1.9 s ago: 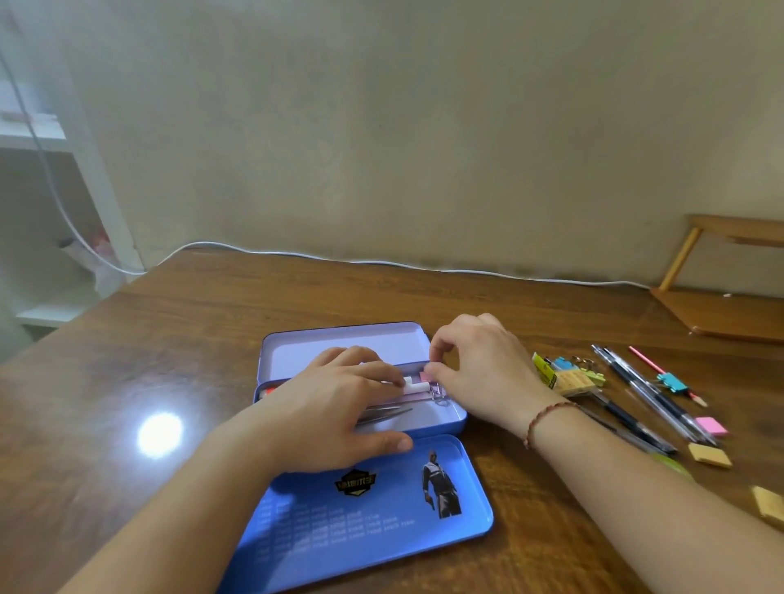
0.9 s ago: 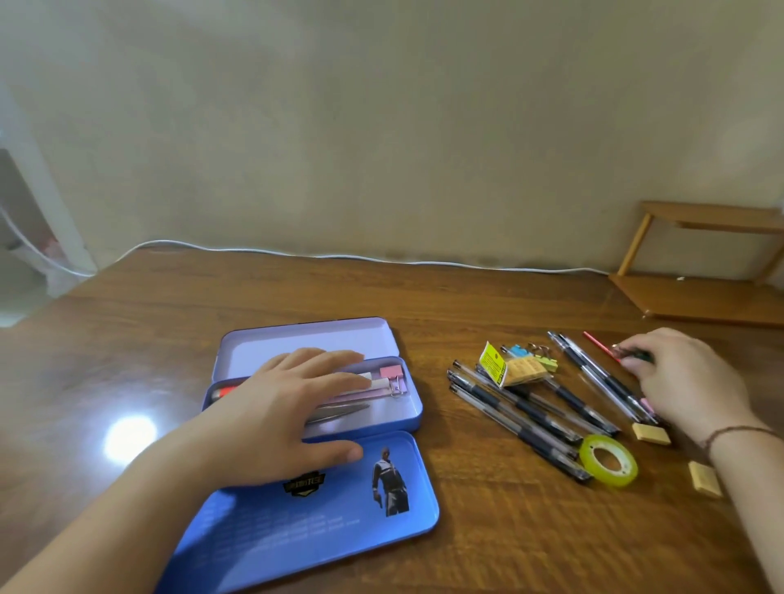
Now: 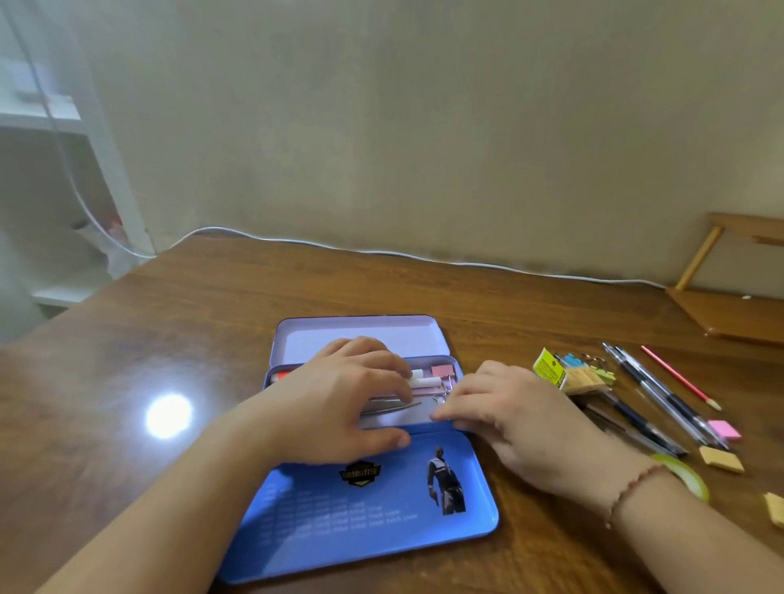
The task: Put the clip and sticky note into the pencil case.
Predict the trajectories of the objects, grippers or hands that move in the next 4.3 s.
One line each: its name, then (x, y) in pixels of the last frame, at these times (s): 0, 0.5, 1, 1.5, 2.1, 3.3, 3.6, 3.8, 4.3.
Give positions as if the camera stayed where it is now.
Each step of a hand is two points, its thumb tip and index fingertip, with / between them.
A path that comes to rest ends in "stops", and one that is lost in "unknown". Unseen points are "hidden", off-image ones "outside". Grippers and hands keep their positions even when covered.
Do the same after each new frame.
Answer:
yellow binder clip: (604, 374) (604, 374) (604, 374) (612, 374) (482, 370) (462, 398) stops
blue binder clip: (572, 361) (572, 361) (572, 361) (572, 361) (572, 361) (572, 361) (572, 361) (572, 361) (598, 347)
left hand: (410, 438)/(418, 399) (413, 436)/(419, 403) (417, 439)/(423, 399) (486, 398)/(469, 411) (458, 363)/(459, 360) (431, 385)/(442, 402) (461, 393)/(466, 387) (457, 395)/(469, 394) (423, 374)/(448, 374)
right hand: (453, 419)/(430, 415) (448, 429)/(445, 414) (485, 366)/(475, 356) (598, 376)/(592, 363) (486, 361)/(466, 349) (494, 346)/(486, 347) (599, 287)/(592, 280) (601, 360)/(556, 339) (597, 351)/(580, 329)

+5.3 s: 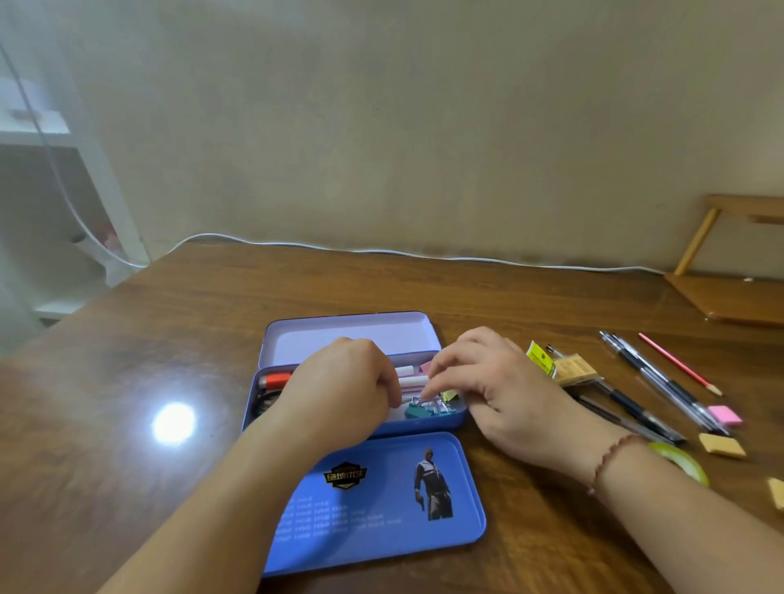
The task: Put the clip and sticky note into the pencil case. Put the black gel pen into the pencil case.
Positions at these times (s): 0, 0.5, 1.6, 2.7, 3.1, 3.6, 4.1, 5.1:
pack of yellow sticky notes: (565, 367) (565, 367) (567, 339) (367, 406) (373, 409) (366, 410) (407, 395) (407, 395)
blue tin pencil case with hinged lid: (355, 376) (355, 376) (355, 376) (355, 376) (355, 376) (355, 376) (355, 376) (394, 362)
white marker with orange band: hidden (412, 384) (412, 384) (373, 382) (373, 384) (376, 384) (398, 372) (398, 372)
blue tin tray with basketball player print: (347, 502) (347, 502) (347, 502) (347, 502) (347, 502) (347, 502) (346, 506) (478, 547)
black gel pen: (576, 439) (576, 439) (576, 439) (576, 439) (576, 439) (576, 439) (576, 439) (575, 419)
left hand: (370, 377)/(400, 404) (415, 416)/(417, 373) (478, 392)/(469, 340) (350, 372)/(363, 344) (343, 388)/(362, 356) (354, 382)/(365, 355) (337, 381)/(347, 324) (430, 363)/(426, 351)
right hand: (465, 386)/(417, 392) (601, 232)/(580, 223) (607, 351)/(589, 335) (368, 378)/(354, 382) (381, 383)/(360, 385) (355, 450)/(353, 414) outside/(455, 578) (630, 446)/(616, 443)

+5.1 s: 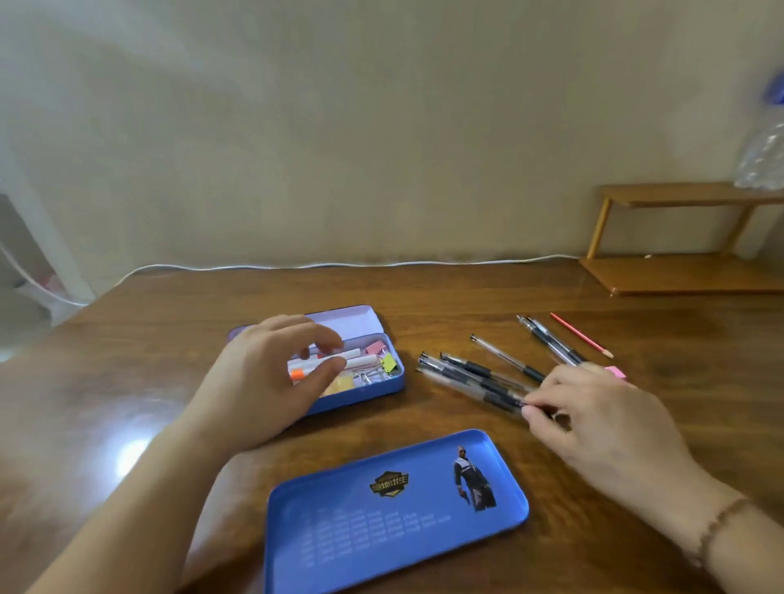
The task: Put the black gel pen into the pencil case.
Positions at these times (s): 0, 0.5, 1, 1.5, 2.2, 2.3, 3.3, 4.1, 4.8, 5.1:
blue tin tray with basketball player print: (392, 511) (392, 512) (416, 485) (423, 486) (431, 479) stops
black gel pen: (478, 391) (394, 458) (417, 439) (411, 442) stops
black gel pen: (472, 380) (472, 380) (472, 380) (472, 390) (429, 439) (416, 452) (399, 451) (403, 449) (406, 466) (406, 466)
black gel pen: (477, 376) (477, 376) (477, 376) (477, 376) (477, 376) (477, 376) (477, 376) (484, 378) (425, 465) (429, 480)
left hand: (342, 357)/(342, 348) (376, 483)/(378, 445) (394, 449)/(403, 434) (384, 456)/(406, 442) (380, 436)/(396, 436) (376, 427)/(396, 429) (343, 459)/(372, 422) (364, 463)/(376, 437) (327, 381)/(346, 388) (378, 459)/(387, 435)
right hand: (520, 407)/(515, 407) (433, 452)/(432, 441) (504, 403)/(519, 401) (486, 412)/(504, 413) (492, 427)/(493, 436) (485, 442)/(480, 446) (501, 399)/(501, 392) (515, 390)/(515, 383) (481, 453)/(477, 444) (480, 485)/(474, 468)

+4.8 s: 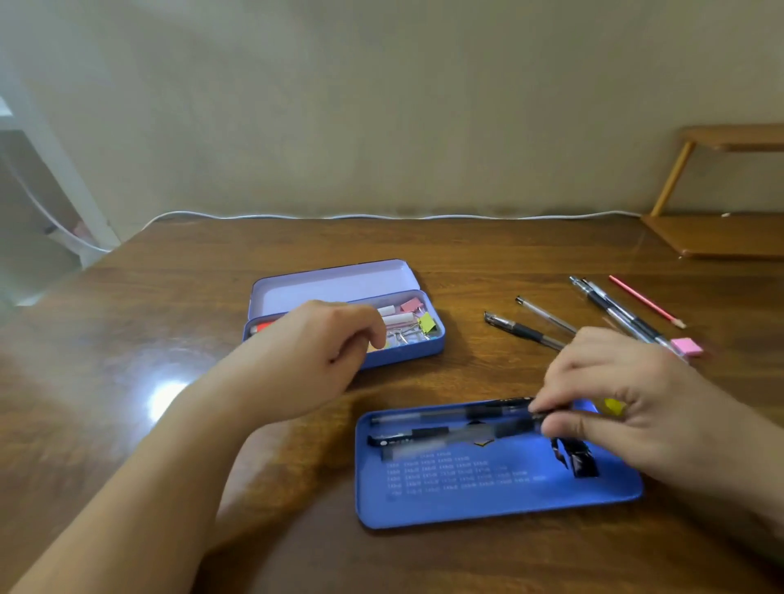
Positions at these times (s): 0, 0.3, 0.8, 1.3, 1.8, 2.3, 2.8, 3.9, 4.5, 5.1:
black gel pen: (451, 434) (451, 434) (456, 424) (454, 422) (456, 418) stops
black gel pen: (472, 437) (476, 453) (473, 451) (471, 431) (468, 428) (457, 426) stops
black gel pen: (544, 339) (544, 339) (544, 339) (544, 339) (544, 339) (547, 342) (490, 376) (472, 440) (460, 436) (457, 437)
left hand: (361, 339)/(382, 348) (418, 427)/(428, 402) (412, 426)/(414, 411) (414, 414)/(428, 416) (426, 453)/(435, 402) (430, 447)/(440, 403) (403, 389)/(419, 388) (433, 457)/(436, 403) (417, 458)/(438, 406) (433, 433)/(440, 399)
right hand: (540, 429)/(533, 419) (538, 465)/(527, 444) (531, 457)/(523, 441) (523, 442)/(521, 427) (510, 432)/(511, 412) (564, 354)/(577, 357) (552, 371)/(558, 390) (534, 414)/(517, 403) (532, 406)/(537, 400) (592, 327)/(576, 330)

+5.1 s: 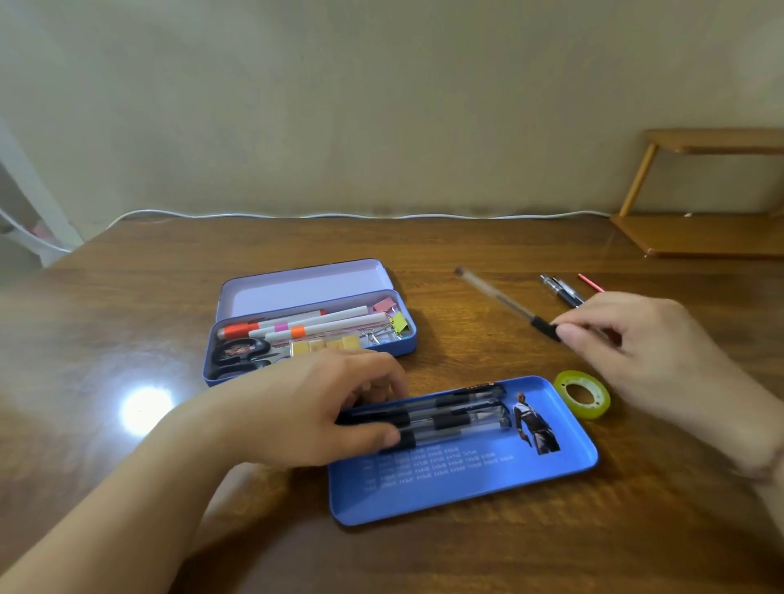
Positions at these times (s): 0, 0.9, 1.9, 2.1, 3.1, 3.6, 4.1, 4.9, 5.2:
black gel pen: (534, 318) (431, 443) stops
black gel pen: (562, 293) (586, 313) (418, 456) (423, 463) (431, 462) (436, 450) stops
black gel pen: (572, 291) (572, 291) (572, 291) (572, 291) (572, 291) (608, 314) (427, 466) (442, 465) (442, 465)
left hand: (401, 434)/(409, 400) (404, 462)/(415, 401) (398, 438)/(401, 405) (392, 450)/(404, 406) (399, 487)/(419, 396) (400, 449)/(419, 390) (375, 396)/(394, 388) (412, 545)/(462, 374) (426, 515)/(467, 366)
right hand: (558, 325)/(544, 329) (592, 330)/(608, 334) (491, 471)/(492, 451) (489, 471)/(489, 450) (608, 320)/(613, 323) (618, 332)/(637, 335) (499, 454)/(493, 441) (548, 349)/(542, 342) (603, 313)/(599, 314)

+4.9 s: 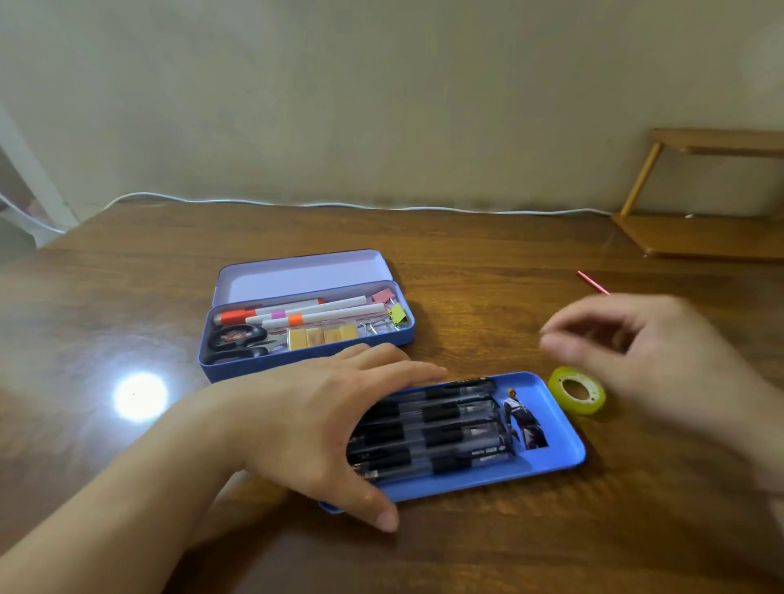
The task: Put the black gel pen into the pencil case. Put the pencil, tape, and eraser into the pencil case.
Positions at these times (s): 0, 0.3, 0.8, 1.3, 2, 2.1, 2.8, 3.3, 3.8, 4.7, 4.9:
red pencil: (594, 283) (594, 283) (603, 306) (432, 467) (441, 468) stops
yellow-green tape roll: (577, 389) (577, 389) (577, 389) (577, 389) (581, 385) (581, 374) (531, 399) stops
left hand: (405, 532)/(459, 365) (419, 503)/(464, 357) (430, 444)/(457, 355) (396, 390)/(441, 348) (413, 493)/(457, 365) (422, 490)/(458, 368) (439, 451)/(457, 383) (433, 444)/(453, 384) (431, 464)/(460, 381) (430, 486)/(457, 374) (430, 472)/(458, 374)
right hand: (546, 342)/(540, 335) (600, 309)/(596, 311) (617, 312)/(619, 303) (480, 471)/(461, 461) (579, 423)/(554, 371) (575, 410)/(553, 360) (525, 432)/(494, 365) (514, 445)/(480, 372) (521, 447)/(486, 371) (608, 368)/(601, 364) (594, 354)/(568, 341)

